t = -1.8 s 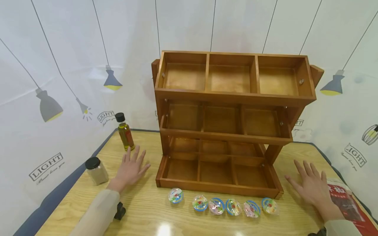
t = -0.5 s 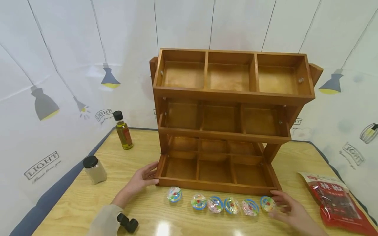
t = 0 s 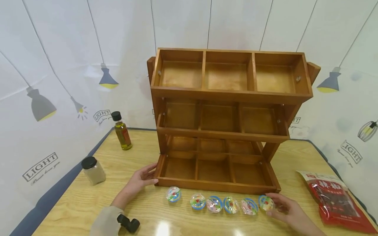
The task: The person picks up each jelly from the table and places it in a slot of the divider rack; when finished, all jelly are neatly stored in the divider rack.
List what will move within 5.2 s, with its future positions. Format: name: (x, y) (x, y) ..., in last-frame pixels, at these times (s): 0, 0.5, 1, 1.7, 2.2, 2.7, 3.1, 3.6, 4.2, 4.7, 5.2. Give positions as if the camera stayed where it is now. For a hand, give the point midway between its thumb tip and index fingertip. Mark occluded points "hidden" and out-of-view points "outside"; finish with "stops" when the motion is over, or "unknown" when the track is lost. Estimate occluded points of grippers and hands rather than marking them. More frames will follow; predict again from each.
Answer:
yellow jelly cup: (266, 203) (267, 203) (266, 197) (241, 171) (201, 164) (180, 159) (174, 164) (173, 160) stops
right hand: (263, 198) (264, 198) (263, 193) (240, 170) (201, 163) (181, 158) (175, 162) (175, 158) (176, 160) (191, 164) (239, 181)

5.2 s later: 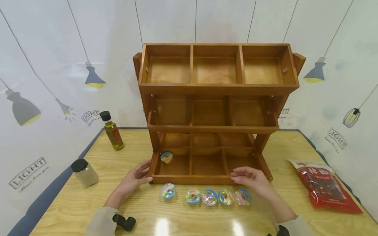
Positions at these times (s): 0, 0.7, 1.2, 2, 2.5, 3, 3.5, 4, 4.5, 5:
pink jelly cup: (243, 197) (243, 197) (243, 197) (221, 176) (178, 162) (173, 168) stops
right hand: (232, 173) (241, 193) (241, 193) (218, 175) (179, 161) (176, 166) (180, 168) (183, 165) (216, 175) (224, 190)

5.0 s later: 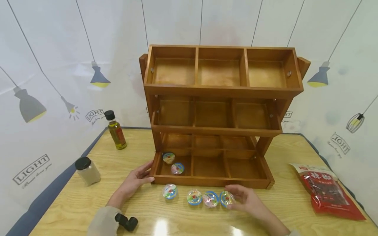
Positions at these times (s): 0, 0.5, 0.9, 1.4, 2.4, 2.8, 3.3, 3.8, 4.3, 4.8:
yellow jelly cup: (227, 199) (227, 200) (227, 198) (211, 164) (200, 159) stops
right hand: (225, 193) (224, 195) (224, 193) (209, 163) (198, 157) (199, 156) (213, 159) (214, 191) (209, 195) (208, 196)

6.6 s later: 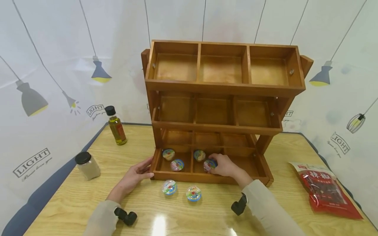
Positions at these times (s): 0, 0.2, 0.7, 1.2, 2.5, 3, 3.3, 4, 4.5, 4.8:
yellow jelly cup: (194, 193) (194, 193) (194, 193) (193, 194) (207, 183) (237, 160) (235, 161) (233, 159) stops
right hand: (209, 162) (208, 161) (206, 172) (194, 188) (206, 179) (234, 157) (233, 157) (231, 155) (228, 151) (209, 160)

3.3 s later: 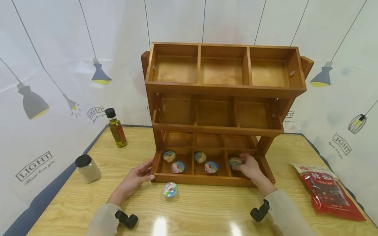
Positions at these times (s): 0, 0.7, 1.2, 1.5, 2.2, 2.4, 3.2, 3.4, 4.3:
pale jelly cup: (170, 190) (170, 190) (170, 190) (170, 190) (170, 190) (170, 190) (182, 194) (199, 187) (246, 169)
right hand: (234, 159) (232, 157) (228, 153) (209, 162) (170, 187) (170, 187) (181, 191) (197, 185) (244, 166)

